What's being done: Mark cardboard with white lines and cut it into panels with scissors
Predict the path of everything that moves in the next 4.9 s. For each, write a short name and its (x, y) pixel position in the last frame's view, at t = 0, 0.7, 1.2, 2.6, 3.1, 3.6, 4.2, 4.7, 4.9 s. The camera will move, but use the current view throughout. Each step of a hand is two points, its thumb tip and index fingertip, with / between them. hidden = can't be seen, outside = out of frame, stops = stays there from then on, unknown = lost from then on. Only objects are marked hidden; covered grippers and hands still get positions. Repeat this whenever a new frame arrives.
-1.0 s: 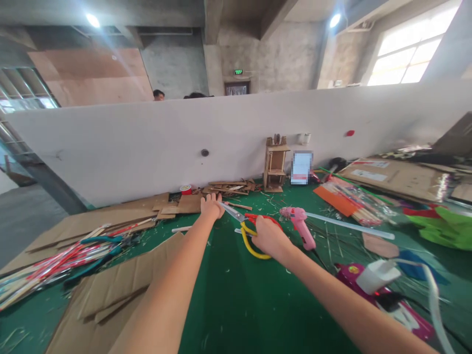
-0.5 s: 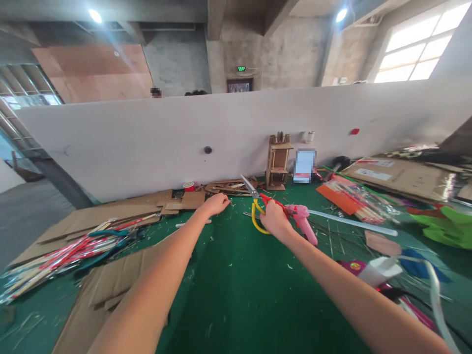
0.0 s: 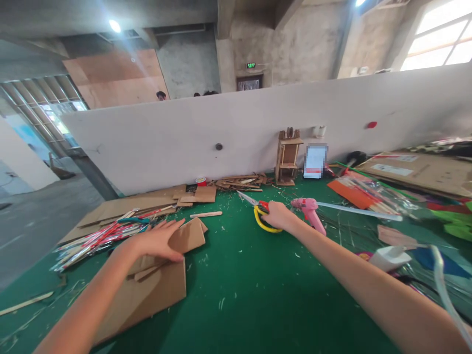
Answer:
scissors with yellow and red handles: (258, 207) (254, 203) (258, 205) (258, 204) (267, 183) (267, 183) (259, 218) (257, 223) (258, 223)
cardboard sheet printed SF EXPRESS: (144, 293) (144, 293) (156, 301) (195, 214) (195, 233) (204, 208) (175, 198) (173, 196) (171, 196)
small plain cardboard panel: (176, 242) (199, 226) (199, 233) stops
small plain cardboard panel: (151, 269) (210, 223) (217, 229) stops
left hand: (181, 256)/(185, 220) (208, 242)/(207, 211) (181, 274)/(185, 245) (184, 206)/(186, 195) (185, 207)/(189, 196) (190, 200)/(160, 173) (178, 220)/(173, 208) (177, 222)/(171, 209) (174, 220)/(170, 208)
right hand: (264, 216)/(267, 212) (256, 210)/(261, 205) (219, 265)/(213, 247) (262, 211)/(265, 205) (252, 187)/(251, 194) (242, 194)/(251, 196) (251, 223)/(250, 231) (250, 230)/(253, 238) (252, 232)/(253, 239)

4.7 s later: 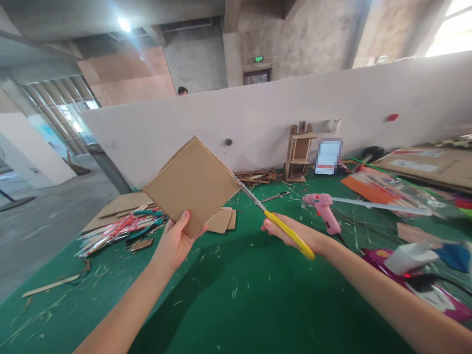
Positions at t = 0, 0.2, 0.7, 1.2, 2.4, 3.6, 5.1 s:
scissors with yellow and red handles: (271, 216) (271, 217) (271, 218) (271, 218) (272, 220) (276, 222) (281, 225)
cardboard sheet printed SF EXPRESS: (192, 186) (191, 186) (193, 186) (193, 187) (194, 188) (202, 188) (214, 192)
left hand: (190, 214)/(185, 202) (188, 213)/(183, 201) (189, 214)/(184, 203) (189, 215)/(184, 203) (190, 216)/(186, 205) (199, 220)/(194, 207) (206, 226)/(206, 210)
right hand: (264, 224)/(265, 232) (265, 226)/(265, 233) (265, 226)/(265, 232) (267, 228)/(265, 233) (267, 228)/(266, 233) (268, 227)/(282, 239) (271, 226)/(285, 243)

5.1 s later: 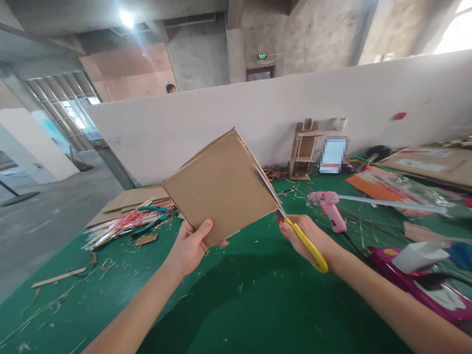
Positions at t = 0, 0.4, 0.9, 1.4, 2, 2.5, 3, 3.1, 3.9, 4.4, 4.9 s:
scissors with yellow and red handles: (288, 221) (287, 219) (280, 217) (304, 201) (310, 204) (285, 211) (280, 216) (280, 216) (281, 216) (281, 218) (284, 220)
cardboard sheet printed SF EXPRESS: (221, 187) (221, 188) (186, 179) (242, 225) (239, 205) (191, 180) (199, 183) (201, 183) (203, 184) (204, 186) (206, 186)
left hand: (213, 222)/(212, 206) (214, 221)/(209, 207) (186, 205)/(180, 196) (205, 230)/(221, 218) (206, 216)/(225, 212) (187, 205)/(181, 193) (193, 209)/(189, 197) (195, 209)/(191, 197) (197, 209)/(192, 197) (199, 212)/(194, 198) (200, 212)/(195, 199)
right hand: (278, 223)/(291, 239) (276, 221)/(294, 237) (273, 219)/(277, 236) (292, 197)/(269, 205) (280, 210)/(276, 205) (280, 219)/(277, 224) (275, 224)/(272, 227) (275, 223)/(272, 227) (272, 221)/(281, 232) (274, 224)/(287, 235) (276, 223)/(291, 236)

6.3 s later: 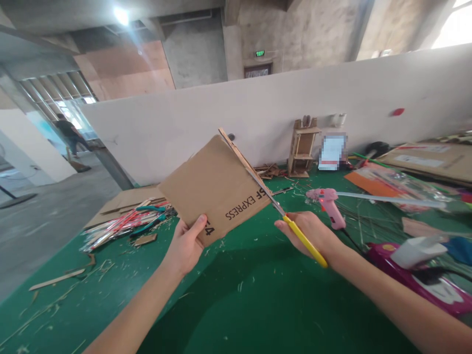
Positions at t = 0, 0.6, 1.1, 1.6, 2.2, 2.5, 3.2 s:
scissors with yellow and red handles: (286, 218) (283, 213) (293, 201) (303, 197) (307, 198) (320, 193) (289, 208)
cardboard sheet printed SF EXPRESS: (215, 189) (200, 193) (227, 214) (222, 239) (219, 255) stops
small plain cardboard panel: (224, 219) (224, 219) (224, 219) (224, 219) (224, 219) (224, 219) (211, 213)
thin cardboard offcut strip: (244, 161) (230, 183) (272, 234) (280, 221) (281, 213) (259, 189) (256, 182)
left hand: (208, 216)/(203, 203) (192, 212)/(188, 204) (210, 227)/(208, 214) (202, 236)/(203, 221) (287, 244)/(286, 256) (250, 202)/(243, 209) (242, 229)/(243, 210)
right hand: (276, 219)/(290, 236) (276, 211)/(273, 234) (268, 214)/(268, 210) (276, 206)/(276, 207) (278, 204)/(279, 205) (292, 196)/(293, 197) (269, 215)/(270, 215)

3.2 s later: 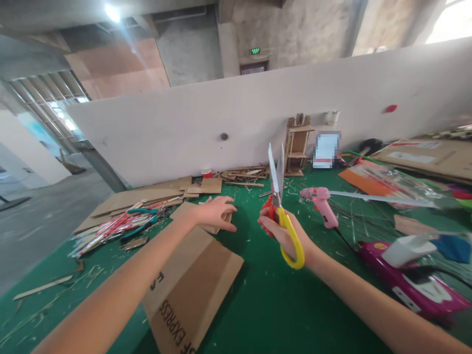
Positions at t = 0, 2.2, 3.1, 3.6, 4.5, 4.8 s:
scissors with yellow and red handles: (280, 208) (295, 204) (289, 204) (281, 205) (273, 209) (273, 208)
cardboard sheet printed SF EXPRESS: (192, 290) (232, 215) (229, 200) (200, 165) (205, 162) (207, 162)
small plain cardboard panel: (198, 216) (206, 223) stops
right hand: (260, 216)/(261, 216) (270, 211)/(269, 213) (264, 212)/(268, 216) (270, 208)/(267, 220) (265, 217)/(264, 223) (266, 215)/(266, 223)

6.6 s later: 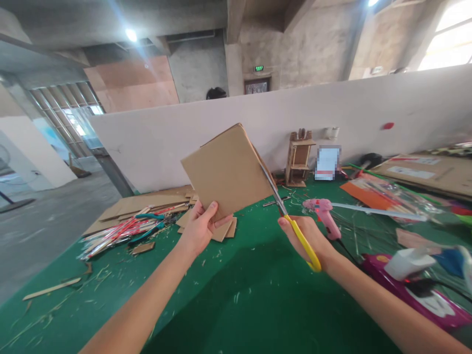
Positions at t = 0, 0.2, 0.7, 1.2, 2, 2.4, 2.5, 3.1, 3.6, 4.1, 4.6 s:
cardboard sheet printed SF EXPRESS: (227, 174) (232, 178) (234, 179) (231, 176) (238, 178) (226, 189) (226, 191) (233, 194) (232, 197) (194, 178) (222, 233)
left hand: (217, 204)/(212, 191) (221, 207)/(217, 194) (222, 207)/(219, 195) (220, 206)/(217, 192) (226, 209)/(223, 194) (210, 197)/(209, 191) (211, 198)/(208, 191) (216, 203)/(213, 193) (217, 203)/(215, 197) (185, 186)/(180, 183) (209, 217)/(211, 200)
right hand: (278, 217)/(294, 236) (278, 217)/(288, 236) (279, 219)/(284, 237) (277, 222)/(274, 237) (283, 215)/(296, 237) (276, 223)/(291, 239) (275, 226)/(284, 241) (279, 224)/(293, 242) (274, 228)/(287, 244) (273, 225)/(273, 238) (279, 219)/(264, 227)

